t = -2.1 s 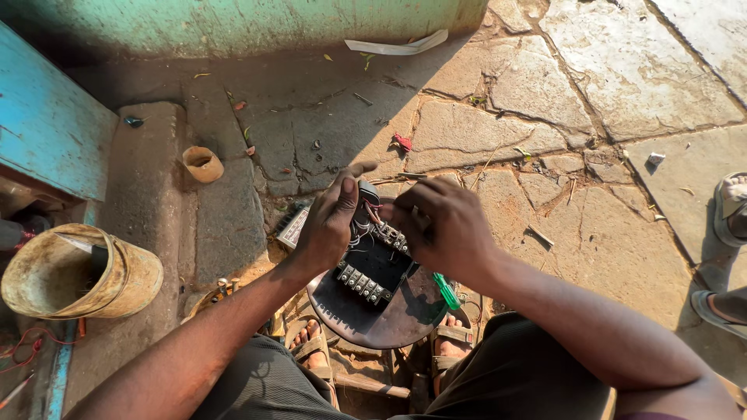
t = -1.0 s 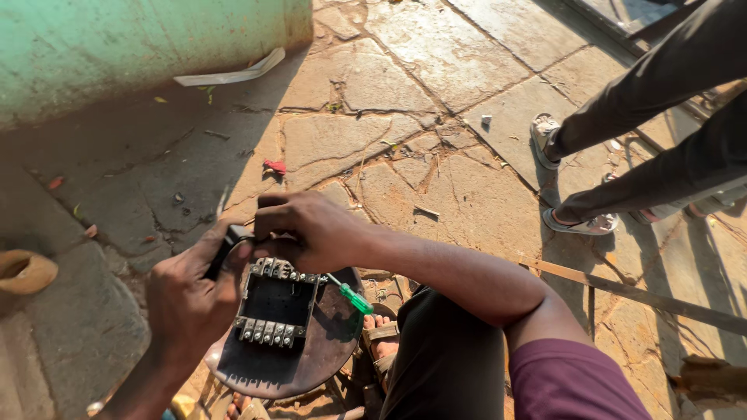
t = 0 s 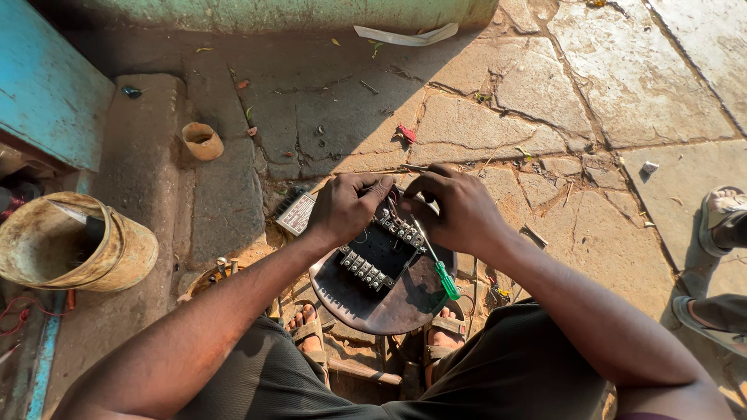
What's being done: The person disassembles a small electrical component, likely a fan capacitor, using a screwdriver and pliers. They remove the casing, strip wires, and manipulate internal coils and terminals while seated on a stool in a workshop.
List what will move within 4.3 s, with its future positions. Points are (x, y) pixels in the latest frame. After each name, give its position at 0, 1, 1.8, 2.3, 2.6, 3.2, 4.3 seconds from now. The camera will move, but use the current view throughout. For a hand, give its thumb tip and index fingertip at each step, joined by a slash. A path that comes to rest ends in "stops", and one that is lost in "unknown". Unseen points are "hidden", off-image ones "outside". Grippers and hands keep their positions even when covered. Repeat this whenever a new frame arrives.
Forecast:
black coil assembly with wires and small green circuit board: (379, 201) (362, 195) (349, 190) (324, 184) (318, 192) (345, 186) (335, 181)
left hand: (389, 178)/(388, 189) (374, 176)/(363, 179) (362, 165)/(357, 172) (335, 154)/(343, 170) (317, 159)/(335, 180) (353, 161)/(359, 171) (329, 174)/(334, 168)
right hand: (406, 206)/(409, 200) (374, 210)/(383, 207) (380, 213)/(388, 212) (402, 237)/(392, 232) (417, 209)/(411, 208) (413, 174)/(400, 178) (447, 212)/(435, 206)

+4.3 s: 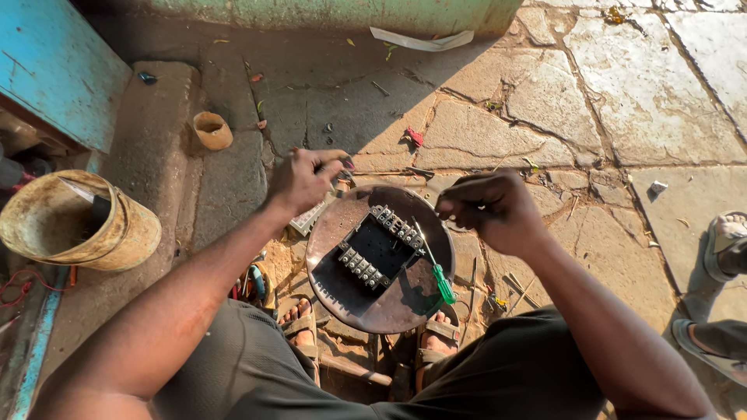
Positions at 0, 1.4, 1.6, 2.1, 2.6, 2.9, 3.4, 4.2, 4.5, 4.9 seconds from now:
black coil assembly with wires and small green circuit board: (338, 175) (352, 195) (350, 192) (360, 184) (364, 183) (371, 189) (377, 190) (375, 198) (369, 191) (370, 201)
left hand: (332, 168)/(338, 162) (352, 177)/(362, 176) (346, 159)/(372, 176) (352, 151)/(381, 165) (362, 159)/(379, 167) (355, 156)/(371, 166) (388, 189)/(388, 171) (393, 206)/(390, 186) (392, 212)/(376, 185) (385, 230)/(365, 190)
right hand: (452, 209)/(439, 203) (411, 221)/(421, 215) (411, 184)/(412, 160) (397, 220)/(398, 192) (411, 209)/(410, 198) (412, 202)/(415, 177) (363, 306)/(352, 247) (418, 202)/(418, 203) (414, 207)/(414, 204) (406, 219)/(413, 213)

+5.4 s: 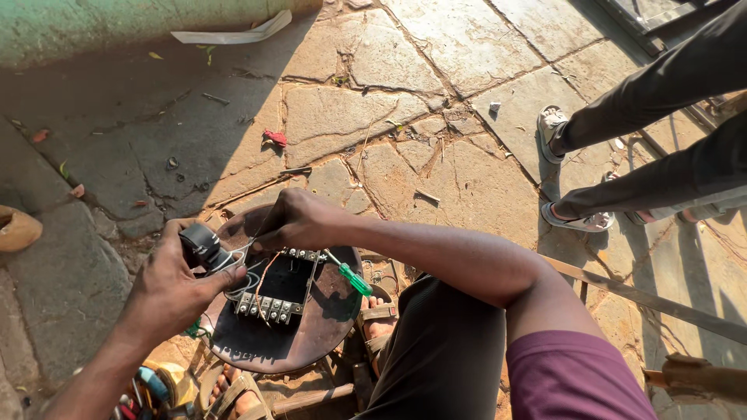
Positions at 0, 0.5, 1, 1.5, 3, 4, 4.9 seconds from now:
black coil assembly with wires and small green circuit board: (208, 251) (120, 237) outside outside outside (106, 208) (104, 216)
red-handled pliers: hidden hidden outside outside (142, 186) (254, 237) (254, 231)
left hand: (242, 270)/(208, 244) (166, 254)/(101, 226) outside outside outside (165, 209)/(85, 183) (154, 220)/(102, 197)
right hand: (259, 248)/(261, 243) (269, 238)/(259, 227) outside outside (165, 224)/(190, 225) (341, 283)/(270, 272) (331, 282)/(292, 261)

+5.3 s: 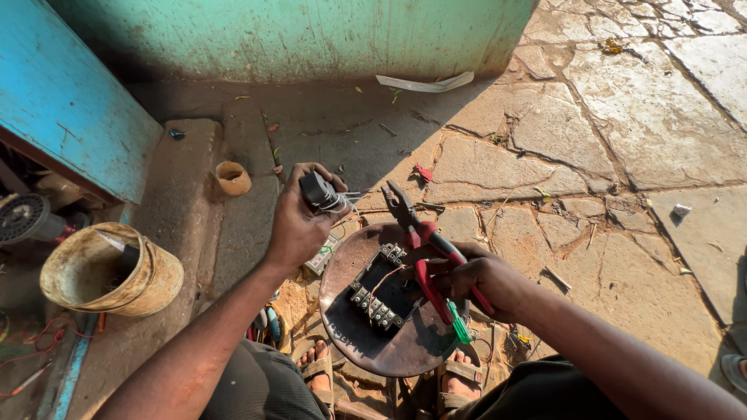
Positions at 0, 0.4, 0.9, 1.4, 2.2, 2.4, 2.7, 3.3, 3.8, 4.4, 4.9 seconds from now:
black coil assembly with wires and small green circuit board: (323, 195) (331, 200) (340, 205) (327, 201) (334, 205) (320, 199) (322, 204) (311, 205) (321, 216) (318, 231) (357, 235)
red-handled pliers: (421, 234) (411, 241) (410, 240) (407, 240) (391, 248) (393, 242) (390, 243) (395, 240) (398, 239) (436, 259) (432, 278)
left hand: (345, 208)/(331, 183) (349, 210)/(335, 188) (349, 216)/(336, 190) (340, 210)/(322, 186) (343, 213)/(327, 186) (337, 211)/(315, 186) (338, 216)/(316, 188) (334, 218)/(310, 198) (342, 220)/(322, 209) (340, 240)/(332, 226) (367, 248)/(366, 228)
right hand: (459, 290)/(420, 253) (453, 293)/(431, 260) (440, 291)/(412, 260) (438, 279)/(422, 248) (422, 289)/(401, 273) (433, 283)/(406, 254) (429, 282)/(407, 248) (427, 280)/(408, 258) (426, 266)/(411, 262) (439, 273)/(432, 247) (403, 249)/(406, 230)

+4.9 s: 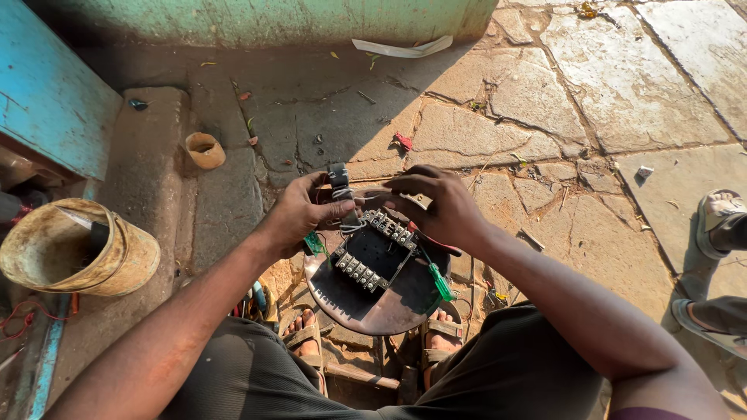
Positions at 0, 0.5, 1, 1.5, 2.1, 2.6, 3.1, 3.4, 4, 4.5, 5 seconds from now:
black coil assembly with wires and small green circuit board: (340, 195) (360, 196) (369, 198) (372, 200) (365, 215) (364, 236) (377, 208) (373, 212) (369, 200) (370, 190) (376, 195)
left hand: (350, 207)/(348, 188) (367, 215)/(367, 190) (378, 219)/(379, 199) (382, 217)/(368, 201) (379, 234)/(373, 214) (378, 240)/(362, 232) (388, 231)/(380, 220) (377, 228)/(365, 218) (378, 221)/(377, 208) (379, 213)/(378, 201) (390, 215)/(381, 211)
right hand: (386, 204)/(388, 187) (397, 209)/(397, 203) (386, 212)/(387, 206) (386, 220)/(374, 209) (376, 232)/(366, 223) (376, 234)/(371, 231) (388, 222)/(403, 229) (383, 248)/(384, 231) (407, 198)/(415, 195) (404, 195)/(401, 196) (391, 200)/(390, 198)

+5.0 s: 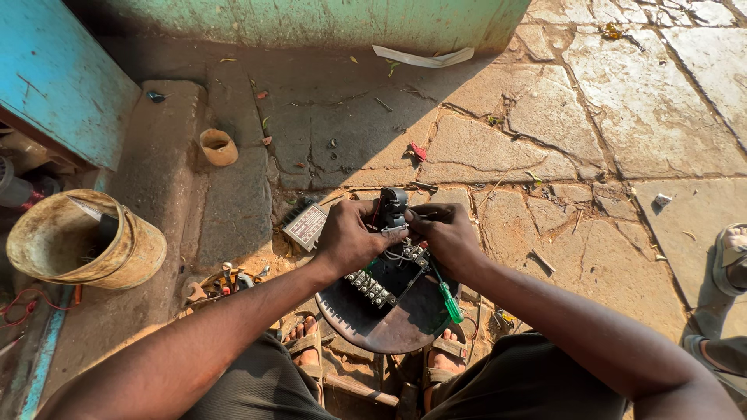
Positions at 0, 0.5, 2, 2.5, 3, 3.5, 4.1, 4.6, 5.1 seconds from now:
black coil assembly with wires and small green circuit board: (391, 212) (386, 210) (372, 216) (361, 207) (369, 205) (385, 217) (375, 228) (354, 249) (329, 214)
short piece of white wire: hidden (411, 226) (436, 200) (439, 200) hidden hidden (428, 200) (435, 189) (438, 224)
left hand: (405, 235)/(395, 230) (401, 230)/(374, 219) (382, 228)/(374, 230) (362, 214)/(366, 219) (387, 221)/(362, 221) (402, 236)/(365, 226) (379, 239)/(381, 240) (354, 263)/(352, 245) (338, 220)/(335, 221)
right hand: (405, 218)/(404, 216) (402, 227)/(399, 216) (443, 212)/(424, 229) (425, 213)/(418, 211) (403, 226)/(398, 199) (396, 228)/(398, 223) (441, 181)/(436, 189) (447, 172)/(441, 186) (445, 212)/(449, 224)

